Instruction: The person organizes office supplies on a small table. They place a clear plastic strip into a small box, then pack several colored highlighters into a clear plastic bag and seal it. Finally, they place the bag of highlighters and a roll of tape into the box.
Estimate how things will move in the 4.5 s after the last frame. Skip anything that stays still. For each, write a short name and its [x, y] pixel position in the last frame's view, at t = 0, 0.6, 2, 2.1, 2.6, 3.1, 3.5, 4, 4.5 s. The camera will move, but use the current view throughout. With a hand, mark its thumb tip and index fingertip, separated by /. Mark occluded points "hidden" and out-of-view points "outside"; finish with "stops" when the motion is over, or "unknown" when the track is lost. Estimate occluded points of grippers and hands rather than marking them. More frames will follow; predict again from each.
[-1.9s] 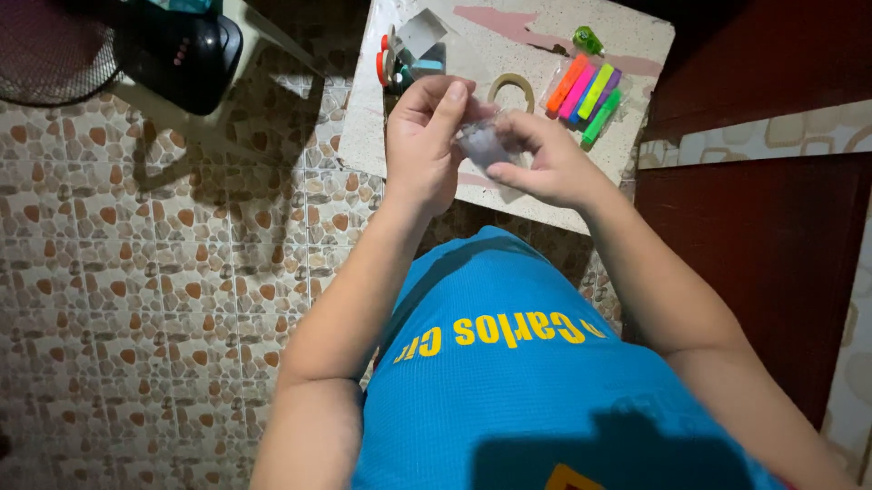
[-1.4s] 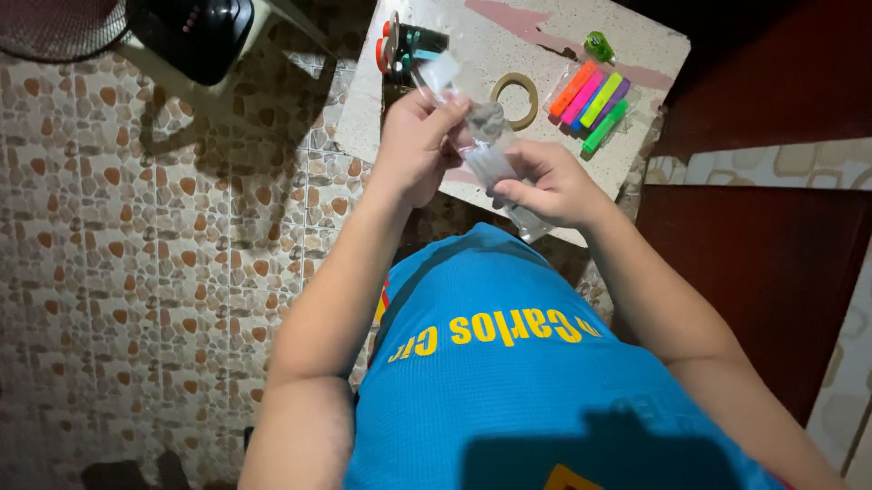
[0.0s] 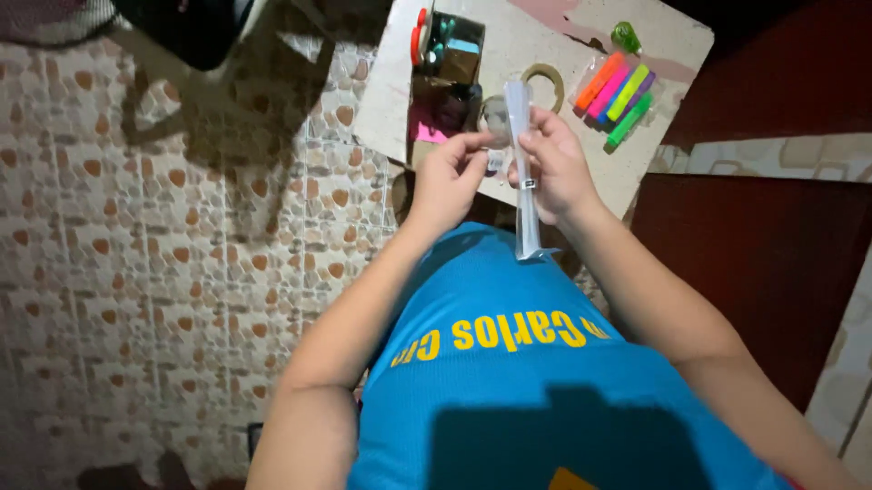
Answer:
clear packet of glue sticks: [523, 170] [502, 168] [523, 151] [522, 156] [515, 168] [460, 120] [410, 105] [412, 98] [411, 92]
left hand: [484, 152]/[492, 138] [433, 48]/[447, 45] [519, 144]/[508, 119] [515, 147]/[509, 128] [512, 171]/[504, 139] [418, 179]/[409, 161] [397, 163]/[391, 148] [433, 155]/[428, 128] [441, 166]/[423, 130]
right hand: [525, 135]/[518, 116] [492, 160]/[494, 129] [523, 138]/[521, 87] [523, 145]/[520, 102] [517, 166]/[509, 137] [458, 119]/[467, 113] [418, 101]/[418, 79] [412, 101]/[418, 85] [422, 73]/[422, 60]

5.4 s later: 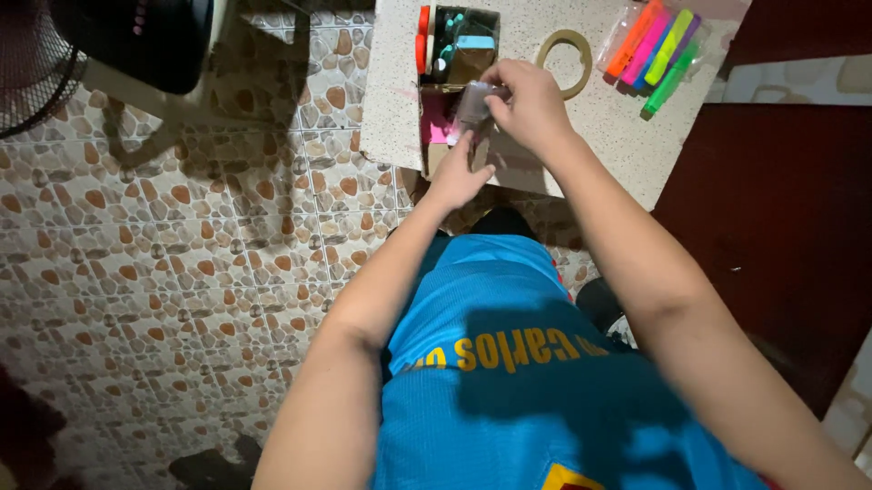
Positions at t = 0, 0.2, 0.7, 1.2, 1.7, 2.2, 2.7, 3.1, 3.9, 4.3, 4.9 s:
clear packet of glue sticks: [469, 109] [472, 110] [467, 120] [441, 128] [452, 101] [463, 82] [460, 72] stops
green highlighter: [670, 79] [670, 79] [670, 79] [670, 79] [670, 79] [670, 79] [670, 79] [674, 74] [671, 74] [671, 79] [639, 109]
purple highlighter: [677, 52] [677, 52] [677, 52] [677, 52] [677, 52] [677, 52] [677, 52] [677, 52] [694, 31] [679, 50] [629, 104]
yellow highlighter: [669, 48] [669, 48] [669, 48] [669, 48] [669, 48] [669, 48] [669, 48] [669, 48] [682, 37] [663, 43] [618, 100]
pink highlighter: [646, 48] [646, 48] [646, 48] [646, 48] [646, 48] [646, 48] [646, 48] [646, 48] [667, 31] [660, 66] [604, 101]
orange highlighter: [632, 39] [632, 39] [632, 39] [632, 39] [632, 39] [632, 39] [632, 39] [632, 39] [657, 24] [648, 64] [594, 99]
blue highlighter: [644, 78] [644, 78] [644, 78] [644, 78] [644, 78] [644, 78] [644, 78] [644, 78] hidden hidden [620, 130]
left hand: [492, 167]/[467, 127] [493, 166]/[469, 126] [468, 143]/[453, 124] [433, 140]/[433, 120] [442, 111]/[440, 94] [452, 111]/[442, 86] [471, 140]/[446, 108] [483, 142]/[473, 130] [674, 55]/[651, 18] [658, 90]/[646, 73] [611, 130]/[588, 94]
right hand: [490, 100]/[488, 80] [493, 106]/[495, 73] [485, 112]/[484, 98] [489, 115]/[489, 95] [497, 135]/[493, 118] [493, 113]/[496, 88] [501, 122]/[511, 86] [645, 98]/[673, 85] [678, 68]/[697, 58] [677, 89]/[678, 76] [640, 126]/[651, 92]

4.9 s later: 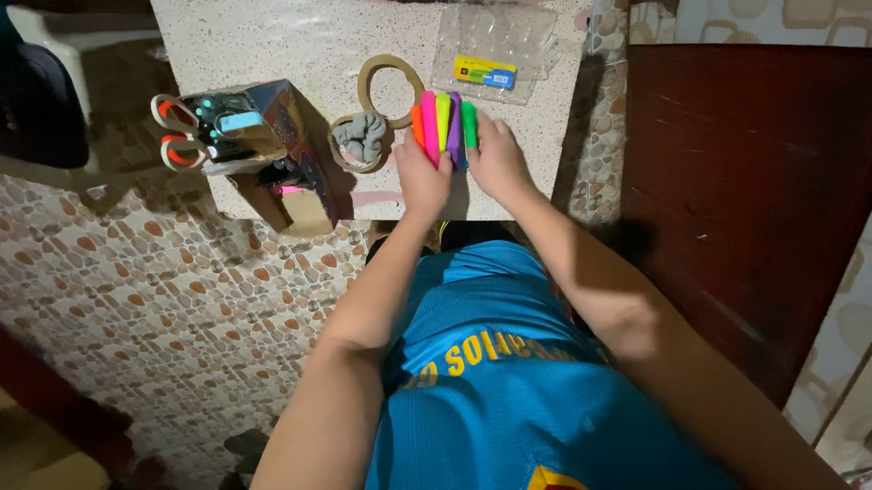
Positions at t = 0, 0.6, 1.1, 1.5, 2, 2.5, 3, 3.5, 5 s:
green highlighter: [470, 129] [456, 138] stops
purple highlighter: [455, 128] [426, 149] stops
yellow highlighter: [443, 125] [412, 145] stops
pink highlighter: [431, 128] [396, 141] stops
orange highlighter: [418, 128] [387, 140] stops
clear plastic pouch with yellow and blue label: [493, 54] [496, 47] [487, 67] [369, 236] [341, 345] [403, 344] [442, 275] [371, 281] [369, 269]
left hand: [446, 156]/[410, 123] [430, 184]/[393, 144] [375, 229]/[358, 199] [284, 290]/[244, 254] [279, 268]/[281, 228] [324, 256]/[325, 248] [355, 246]/[371, 249] [312, 282]/[322, 287] [338, 291]/[311, 249]
right hand: [471, 150]/[478, 109] [525, 63]/[548, 55] [532, 51]/[532, 53] [436, 224]/[436, 229] [374, 346]/[378, 337] [507, 328]/[489, 327] [535, 256]/[521, 250] [449, 258]/[443, 223] [450, 146]/[469, 122]

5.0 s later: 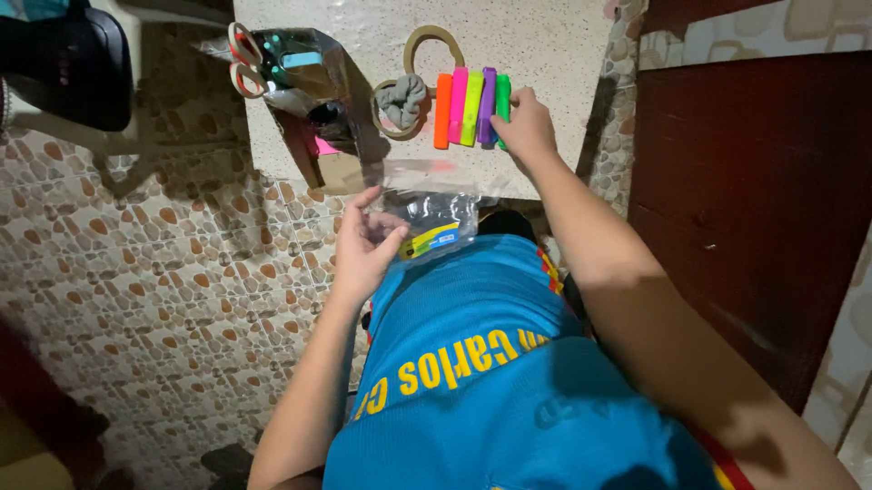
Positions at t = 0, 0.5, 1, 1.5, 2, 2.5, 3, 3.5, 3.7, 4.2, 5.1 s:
green highlighter: [501, 110] [548, 102] [473, 152] [415, 202] [386, 206] [387, 244] [373, 282] [364, 293] [374, 296] [351, 312] [361, 299]
clear plastic pouch with yellow and blue label: [431, 215] [435, 219] [461, 225] [455, 234] [457, 253] [463, 256] [464, 270] [462, 268] [463, 266] [455, 275] [454, 274]
left hand: [403, 230]/[379, 190] [405, 229]/[377, 178] [437, 233]/[418, 171] [433, 232]/[408, 166] [434, 240]/[405, 167] [441, 247]/[427, 184] [430, 250]/[423, 177] [411, 244]/[418, 194] [409, 242]/[419, 200] [400, 251]/[417, 211] [391, 242]/[400, 194]
right hand: [497, 121]/[515, 101] [555, 107]/[583, 49] [507, 134]/[522, 90] [421, 141]/[470, 135] [382, 156]/[446, 136] [379, 202]/[422, 175] [392, 220]/[389, 214] [383, 230]/[372, 209] [401, 244]/[388, 218] [405, 246]/[365, 239] [406, 247]/[346, 227]

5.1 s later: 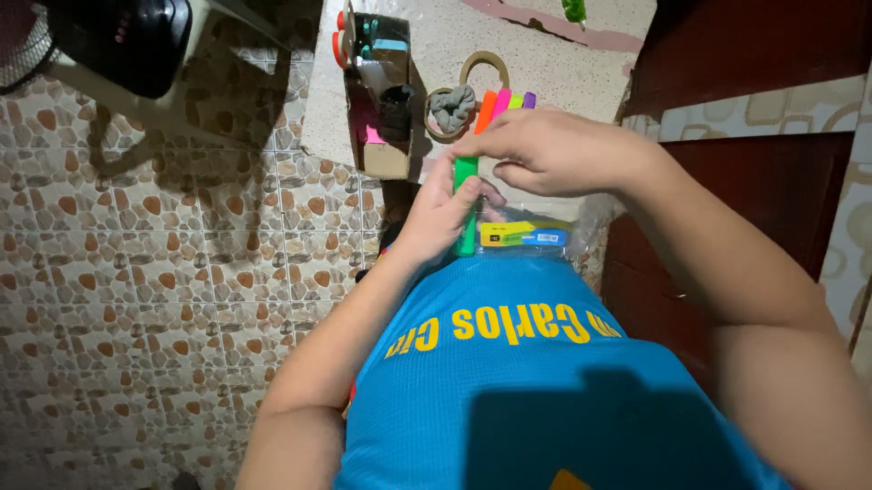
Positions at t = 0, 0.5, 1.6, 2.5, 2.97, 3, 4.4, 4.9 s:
green highlighter: [465, 206] [426, 189] [447, 177] [485, 170] [473, 170] [472, 171] [466, 193] [457, 223]
purple highlighter: [529, 103] [529, 103] [639, 23] [553, 138] [522, 155] [520, 157] [506, 179] [494, 209]
clear plastic pouch with yellow and blue label: [523, 218] [474, 195] [498, 184] [544, 201] [531, 204] [531, 205] [531, 185] [517, 210]
left hand: [477, 177]/[479, 147] [446, 183]/[431, 144] [471, 186]/[452, 124] [516, 182]/[503, 112] [506, 171]/[495, 112] [506, 171]/[495, 114] [494, 183]/[476, 129] [479, 205]/[462, 166]
right hand: [504, 171]/[452, 148] [569, 130]/[569, 117] [621, 87]/[616, 66] [528, 149]/[515, 117] [534, 159]/[510, 131] [532, 161]/[509, 132] [585, 135]/[589, 56] [573, 179]/[557, 142]

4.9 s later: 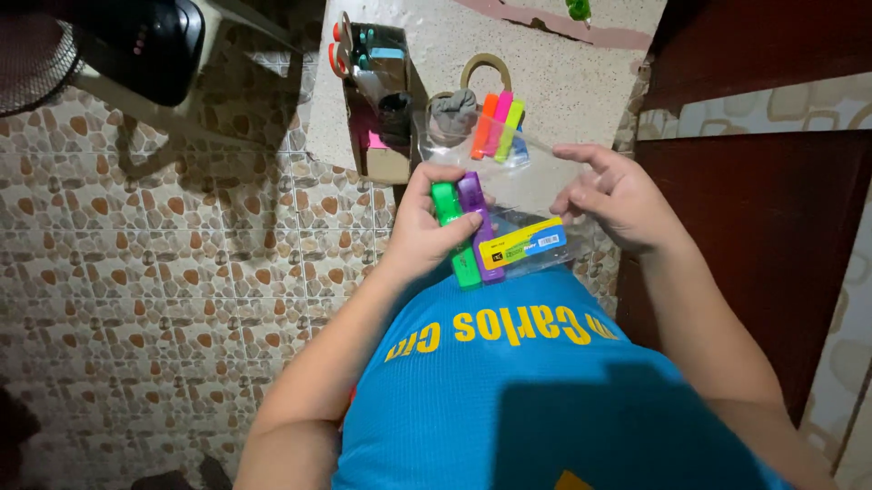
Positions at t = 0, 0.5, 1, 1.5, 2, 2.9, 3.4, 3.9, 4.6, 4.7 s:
green highlighter: [455, 234] [441, 191] [415, 159] [401, 198] [409, 194] [483, 185] [486, 182] [478, 188] stops
purple highlighter: [480, 227] [464, 186] [435, 149] [418, 191] [427, 189] [511, 186] [514, 186] [503, 194] stops
yellow highlighter: [508, 131] [508, 131] [508, 131] [505, 133] [543, 124] [628, 117] [555, 167] [536, 196] stops
clear plastic pouch with yellow and blue label: [515, 222] [504, 185] [463, 142] [447, 182] [456, 179] [549, 195] [549, 202] [537, 211] [541, 205] [540, 202]
left hand: [477, 217]/[460, 178] [460, 187]/[452, 150] [443, 150]/[441, 139] [424, 192]/[420, 177] [431, 188]/[427, 171] [512, 196]/[531, 147] [515, 186]/[527, 146] [506, 191]/[512, 153] stops
right hand: [572, 191]/[557, 153] [559, 161]/[558, 121] [559, 94]/[561, 72] [505, 125]/[522, 119] [551, 114]/[548, 111] [653, 133]/[625, 98] [563, 159]/[544, 126] [556, 182]/[526, 148] [552, 167]/[555, 140] [549, 169]/[553, 143]

